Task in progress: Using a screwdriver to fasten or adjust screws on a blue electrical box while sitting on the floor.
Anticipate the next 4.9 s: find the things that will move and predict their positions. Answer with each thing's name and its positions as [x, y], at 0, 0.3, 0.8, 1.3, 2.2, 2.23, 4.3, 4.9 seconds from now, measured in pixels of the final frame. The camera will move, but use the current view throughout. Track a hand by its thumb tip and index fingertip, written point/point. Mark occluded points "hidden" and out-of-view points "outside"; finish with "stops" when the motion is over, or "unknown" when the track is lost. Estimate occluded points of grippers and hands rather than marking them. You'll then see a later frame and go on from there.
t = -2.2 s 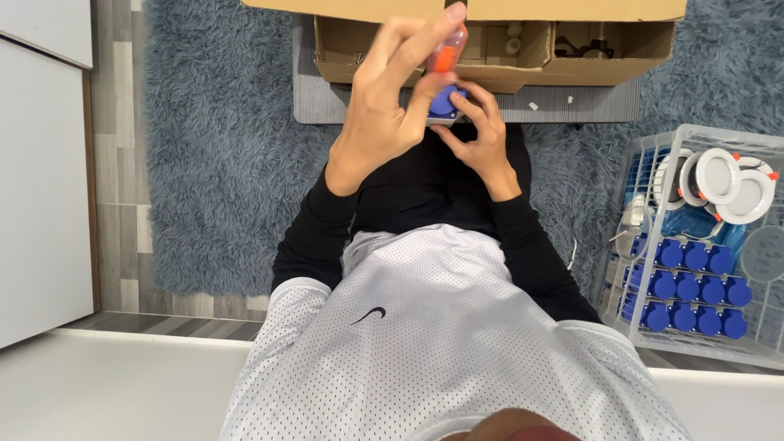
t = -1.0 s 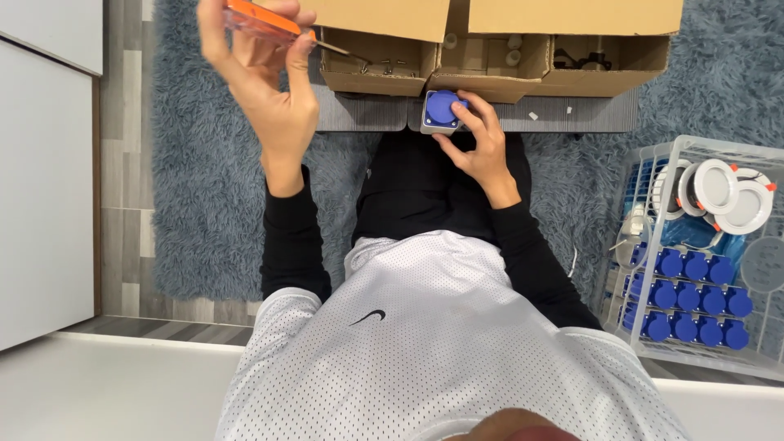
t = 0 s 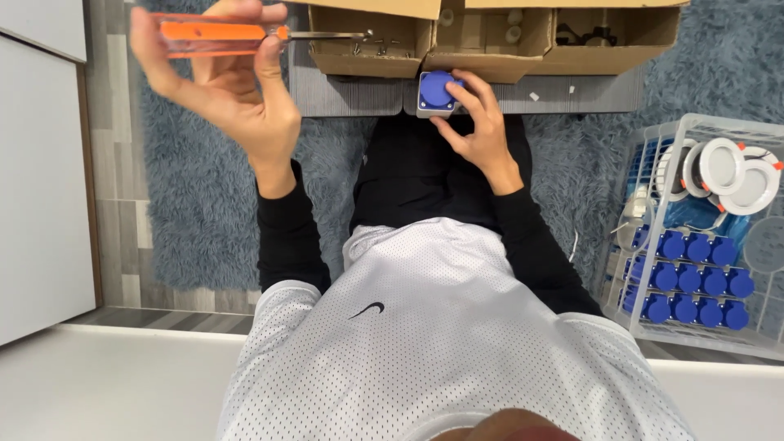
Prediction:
orange-handled screwdriver: [260, 37] [269, 60] [352, 106] [350, 105] [355, 88] [354, 86] hidden hidden
small metal screw: [369, 34] [397, 49] [467, 118] [468, 122] [461, 122] [461, 121] hidden hidden
left hand: [274, 27]/[146, 28] [275, 51]/[136, 59] [361, 109]/[252, 78] [356, 107]/[247, 74] [363, 90]/[257, 48] [362, 87]/[256, 45] unknown
right hand: [433, 119]/[447, 83] [443, 109]/[461, 81] [466, 128]/[469, 109] [469, 128]/[471, 117] [463, 131]/[468, 127] [463, 131]/[468, 126] [428, 112]/[442, 128] [430, 110]/[444, 126]

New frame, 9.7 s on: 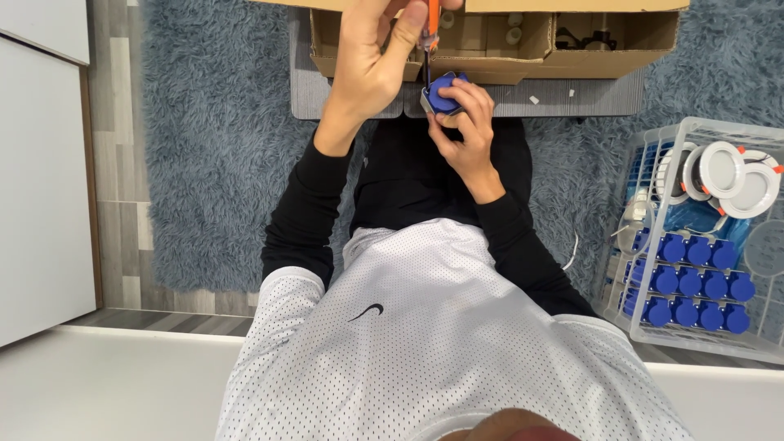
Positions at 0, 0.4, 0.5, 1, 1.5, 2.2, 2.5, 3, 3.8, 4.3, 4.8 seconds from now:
left hand: [427, 17]/outside [426, 10]/outside [438, 21]/[438, 0] [442, 28]/outside [444, 30]/outside [435, 23]/outside [449, 31]/outside [441, 23]/outside [448, 31]/outside [444, 24]/outside [444, 22]/outside

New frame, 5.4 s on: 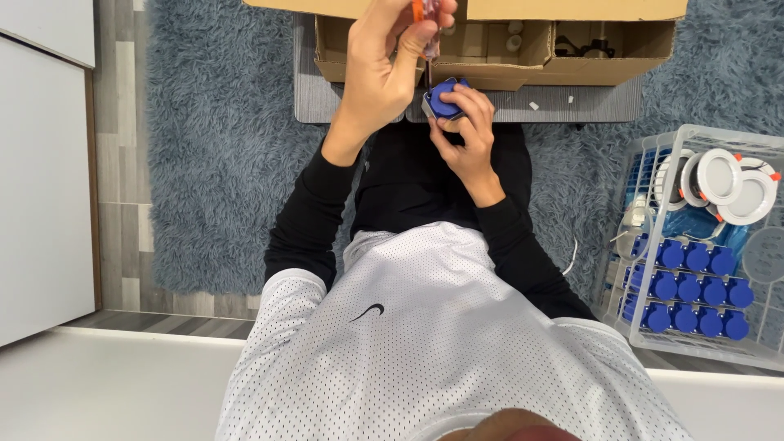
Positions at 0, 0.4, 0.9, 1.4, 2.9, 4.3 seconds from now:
orange-handled screwdriver: [429, 39] [432, 33] [405, 85] [458, 233] [434, 211] [434, 211]
blue and white electrical socket box: [445, 102] [446, 101] [447, 101] [445, 100] [440, 170] [446, 182]
left hand: [440, 29]/outside [458, 42]/outside [433, 114]/[393, 28] [457, 229]/[476, 235] [434, 181]/[431, 138] [424, 170]/[437, 152]
right hand: [430, 118]/[445, 132] [431, 118]/[445, 133] [428, 120]/[444, 130] [428, 115]/[463, 86] [439, 192]/[458, 140] [441, 205]/[452, 161]

